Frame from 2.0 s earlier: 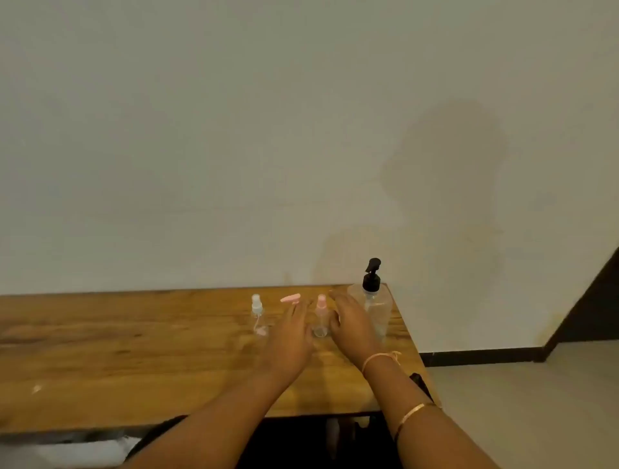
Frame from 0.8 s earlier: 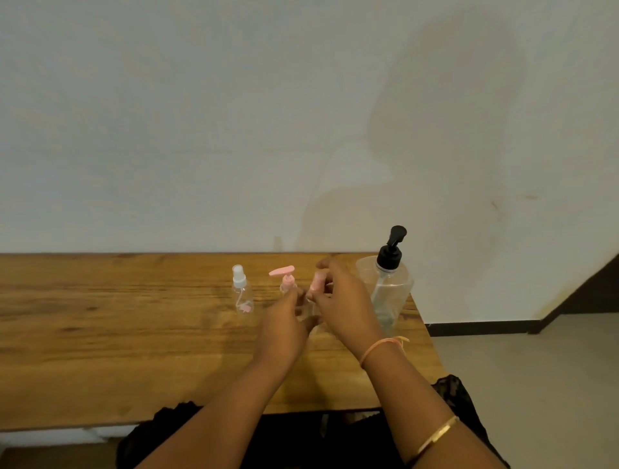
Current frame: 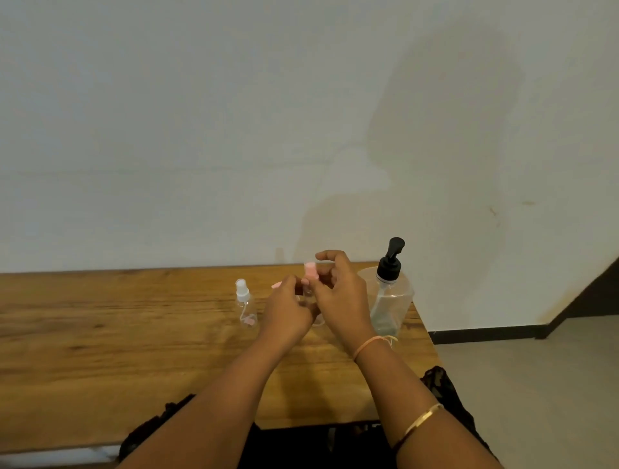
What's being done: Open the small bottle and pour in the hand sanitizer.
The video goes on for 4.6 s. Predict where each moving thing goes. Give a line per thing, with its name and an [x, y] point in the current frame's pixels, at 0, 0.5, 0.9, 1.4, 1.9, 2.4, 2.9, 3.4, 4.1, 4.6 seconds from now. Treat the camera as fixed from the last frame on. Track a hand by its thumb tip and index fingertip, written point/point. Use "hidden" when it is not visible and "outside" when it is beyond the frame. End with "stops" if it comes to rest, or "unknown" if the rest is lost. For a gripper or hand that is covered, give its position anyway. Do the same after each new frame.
small clear plastic bottle: [309, 302] [306, 304] [301, 306] [299, 306] [299, 306] [300, 305] [302, 304] [287, 307] [292, 314] [295, 315]
pink spray cap with tube: [310, 272] [310, 275] [311, 278] [314, 282] [318, 285] [317, 284] [330, 276] [338, 311] [326, 362] [320, 351]
left hand: [319, 297]/[312, 286] [313, 300]/[311, 287] [311, 305]/[309, 286] [309, 306]/[307, 288] [312, 310]/[305, 289] [311, 311]/[305, 288] [309, 311]/[298, 286] [296, 320]/[287, 302] [300, 325]/[291, 304] [305, 322]/[295, 304]
right hand: [307, 277]/[314, 255] [305, 273]/[316, 254] [306, 272]/[315, 251] [299, 285]/[309, 243] [302, 281]/[310, 260] [310, 282]/[310, 266] [322, 275]/[321, 260] [336, 306]/[332, 293] [328, 357]/[328, 346] [322, 346]/[332, 332]

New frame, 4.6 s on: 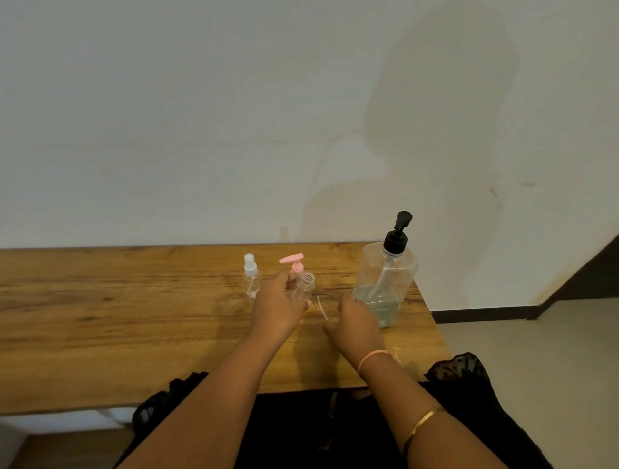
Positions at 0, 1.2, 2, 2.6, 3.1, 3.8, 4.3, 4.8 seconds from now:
small clear plastic bottle: [303, 287] [361, 260] [369, 243] [366, 235] [365, 234] [361, 235] [365, 242] [365, 242]
pink spray cap with tube: [326, 321] [340, 337] stops
large sanitizer bottle with black pump: [384, 281] [396, 282] [404, 279] [396, 277] [392, 276] [388, 276] stops
left hand: [312, 293]/[303, 276] [391, 266]/[373, 260] [379, 249]/[369, 235] [381, 244]/[371, 212] [381, 243]/[374, 209] [377, 246]/[371, 211] [381, 251]/[378, 215] [380, 252]/[377, 217]
right hand: [327, 317]/[337, 305] [406, 228]/[391, 205] [405, 222]/[399, 209] [405, 231]/[397, 216] [403, 229]/[395, 217] [402, 233]/[393, 220] [406, 240]/[396, 228] [404, 237]/[394, 227]

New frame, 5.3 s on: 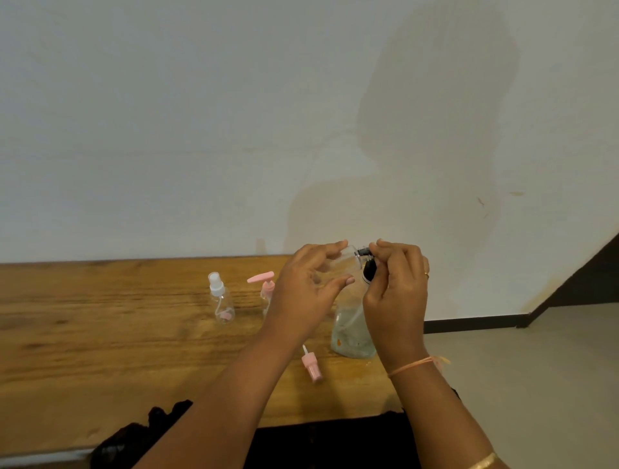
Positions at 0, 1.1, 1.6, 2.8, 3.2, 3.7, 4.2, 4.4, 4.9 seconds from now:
left hand: [356, 276]/[349, 237] [363, 278]/[351, 239] [362, 275]/[348, 236] [364, 272]/[353, 243] [359, 280]/[349, 252] [359, 279]/[350, 250] [363, 275]/[351, 251] [362, 277]/[351, 254] [363, 278]/[350, 260]

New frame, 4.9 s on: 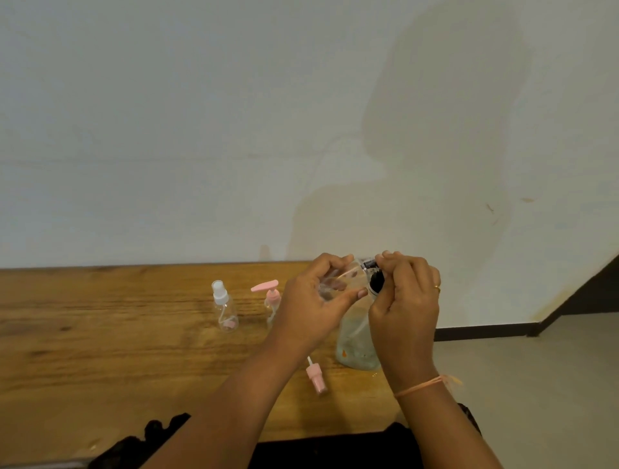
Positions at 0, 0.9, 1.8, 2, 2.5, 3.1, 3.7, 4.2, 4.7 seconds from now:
left hand: [370, 289]/[356, 271] [371, 288]/[359, 262] [369, 288]/[358, 267] [368, 288]/[356, 269] [367, 289]/[353, 270] [368, 290]/[356, 269] [367, 291]/[353, 269] [370, 285]/[357, 258] [369, 287]/[358, 259]

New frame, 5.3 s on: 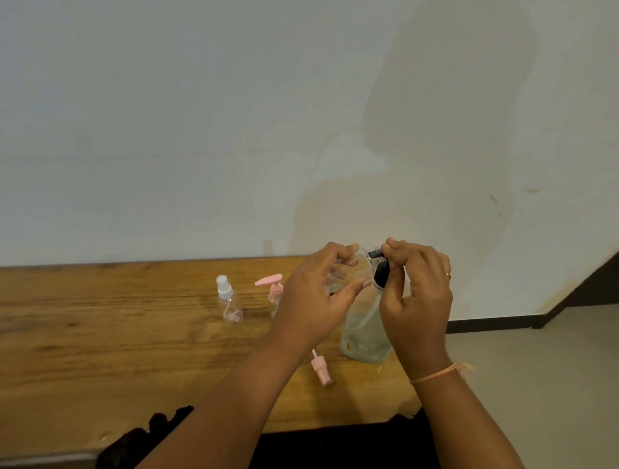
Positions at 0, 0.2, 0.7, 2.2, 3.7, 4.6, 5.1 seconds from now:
left hand: [373, 279]/[361, 254] [373, 275]/[362, 249] [374, 280]/[362, 246] [362, 274]/[348, 254] [361, 275]/[351, 253] [360, 279]/[346, 263] [362, 279]/[347, 264]

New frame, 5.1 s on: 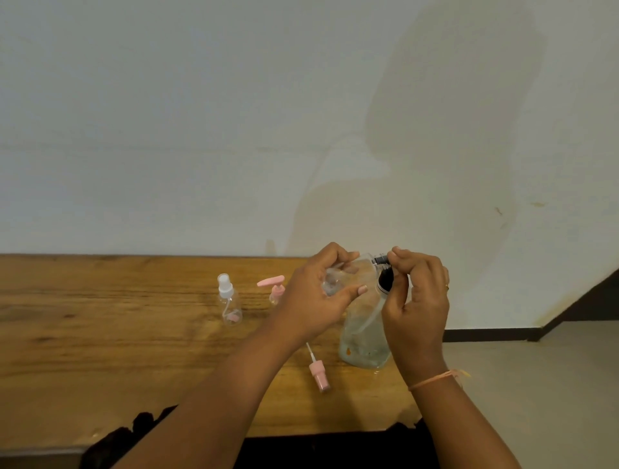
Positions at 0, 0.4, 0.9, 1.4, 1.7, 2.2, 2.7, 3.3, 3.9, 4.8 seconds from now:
left hand: [367, 286]/[354, 270] [370, 282]/[359, 264] [372, 281]/[364, 260] [372, 282]/[363, 263] [369, 287]/[359, 271] [368, 286]/[357, 269] [370, 284]/[358, 268] [370, 283]/[358, 266] [370, 284]/[358, 269] [371, 283]/[364, 263]

